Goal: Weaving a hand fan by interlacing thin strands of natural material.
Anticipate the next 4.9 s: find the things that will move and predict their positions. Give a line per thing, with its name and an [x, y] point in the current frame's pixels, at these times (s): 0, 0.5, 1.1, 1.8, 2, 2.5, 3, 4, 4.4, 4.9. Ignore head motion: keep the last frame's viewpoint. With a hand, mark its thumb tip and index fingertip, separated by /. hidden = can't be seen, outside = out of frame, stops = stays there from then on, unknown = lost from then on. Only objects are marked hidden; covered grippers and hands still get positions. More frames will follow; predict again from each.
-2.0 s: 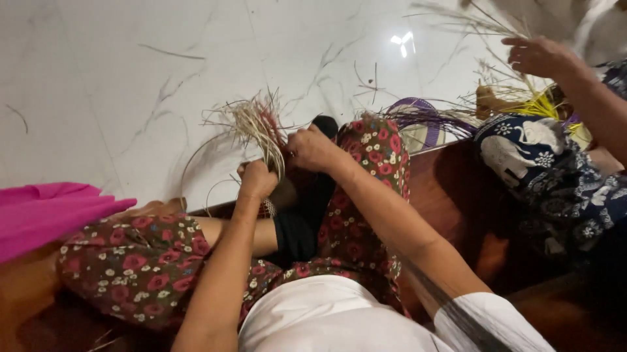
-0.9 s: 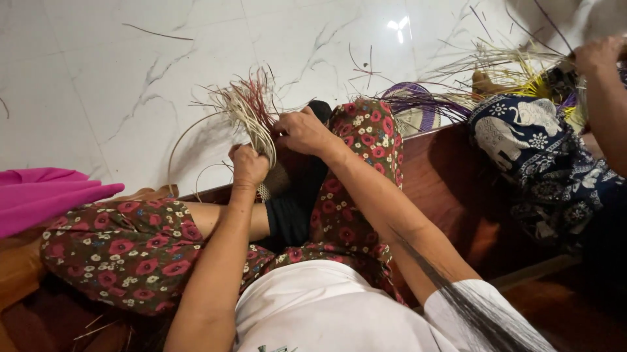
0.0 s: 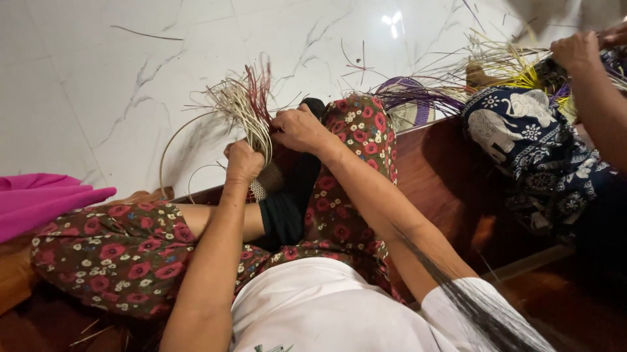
left hand: [255, 157]/[253, 160] [252, 156]/[254, 156] [251, 155]/[253, 155] [258, 152]/[259, 152] [255, 152]/[256, 153] [261, 150]/[261, 152] [264, 146]/[261, 147] [263, 147]/[263, 147] [270, 142]/[270, 141] [264, 142]/[265, 142]
right hand: [272, 138]/[279, 137] [275, 149]/[277, 145] [270, 136]/[273, 135] [274, 135]/[276, 133] [275, 140]/[274, 138] [278, 130]/[280, 130] [275, 127]/[278, 126] [279, 126]/[282, 126] [278, 131]/[283, 129] [273, 127]/[270, 123]

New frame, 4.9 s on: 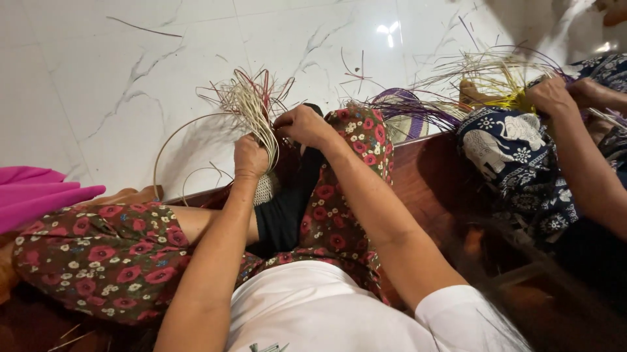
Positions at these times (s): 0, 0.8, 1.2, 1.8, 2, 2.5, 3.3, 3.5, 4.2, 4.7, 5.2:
partly woven cream and red fan with loose strands: [268, 146] [267, 147] [271, 145] [249, 147] [251, 150] [249, 150] [247, 159] [247, 158] [262, 167] [264, 167] [262, 159]
left hand: [263, 146]/[263, 146] [269, 141]/[269, 141] [266, 146]/[264, 148] [243, 122]/[238, 119] [234, 125]/[231, 119] [223, 104]/[221, 96] [198, 86]/[177, 66] [166, 50]/[176, 43] [115, 31]/[66, 20] [191, 63]/[168, 46] [272, 125]/[264, 118]
right hand: [274, 133]/[271, 128] [281, 142]/[276, 140] [260, 119]/[260, 117] [238, 150]/[251, 110] [265, 160]/[259, 139] [265, 171]/[260, 165] [277, 187]/[275, 186] [272, 175]/[260, 167] [401, 234]/[401, 227] [392, 267]/[402, 276] [279, 135]/[276, 129]

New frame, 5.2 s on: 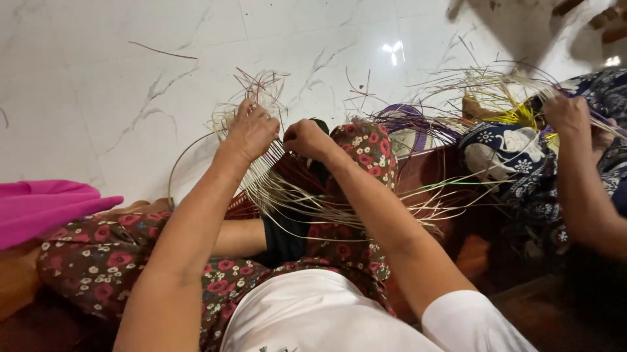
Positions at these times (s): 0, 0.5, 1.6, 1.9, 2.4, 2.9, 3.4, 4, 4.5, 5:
partly woven cream and red fan with loose strands: [268, 171] [269, 172] [279, 179] [281, 181] [278, 178] stops
left hand: [278, 138]/[271, 132] [271, 139]/[265, 135] [286, 153]/[282, 150] [287, 155]/[284, 152] [279, 149]/[279, 148] [289, 153]/[285, 152] [281, 146]/[279, 147] [290, 155]/[284, 151] [277, 142]/[271, 146] [284, 150]/[284, 151]
right hand: [285, 148]/[282, 142] [279, 146]/[272, 134] [280, 147]/[283, 149] [286, 141]/[286, 143] [278, 141]/[288, 149] [375, 55]/[372, 52] [270, 130]/[282, 145] [367, 59]/[361, 54] [272, 142]/[286, 147] [313, 104]/[312, 112]

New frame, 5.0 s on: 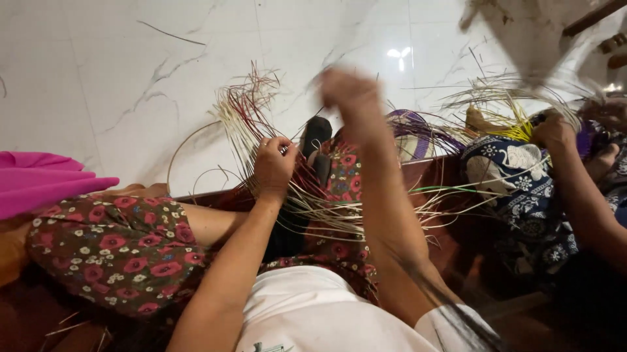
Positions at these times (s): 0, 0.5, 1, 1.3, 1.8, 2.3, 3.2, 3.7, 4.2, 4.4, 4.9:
partly woven cream and red fan with loose strands: [278, 170] [282, 170] [274, 173] [260, 173] [264, 176] [265, 176] [264, 176] [264, 176] [264, 175] [260, 173] [261, 169]
left hand: [288, 145]/[288, 145] [280, 137]/[272, 139] [280, 122]/[285, 142] [246, 163]/[242, 162] [236, 185]/[237, 181] [216, 172]/[224, 169] [223, 187]/[219, 188] [58, 193]/[48, 186] unknown
right hand: [325, 101]/[324, 109] [280, 134]/[288, 140] [295, 111]/[277, 107] [264, 142]/[248, 135] [284, 145]/[286, 143] [282, 144]/[285, 145] [284, 143]/[284, 143] [288, 141]/[286, 145] [285, 144]/[284, 145] [283, 140]/[283, 140] [285, 166]/[269, 147]

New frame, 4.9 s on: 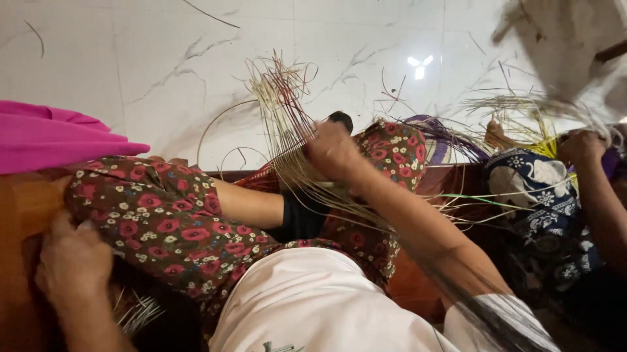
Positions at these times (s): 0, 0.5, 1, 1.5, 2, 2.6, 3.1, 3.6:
left hand: [89, 228]/[75, 212] [266, 156]/[264, 155] [268, 158]/[267, 153] [268, 155]/[265, 152] [274, 157]/[270, 155] [269, 141]/[274, 147] [273, 156]/[271, 160] [262, 156]/[275, 165]
right hand: [315, 157]/[302, 137] [268, 99]/[268, 96] [285, 157]/[288, 157] [275, 158]/[285, 153] [294, 172]/[307, 164] [300, 173]/[304, 165] [296, 161]/[304, 161] [275, 96]/[279, 98]

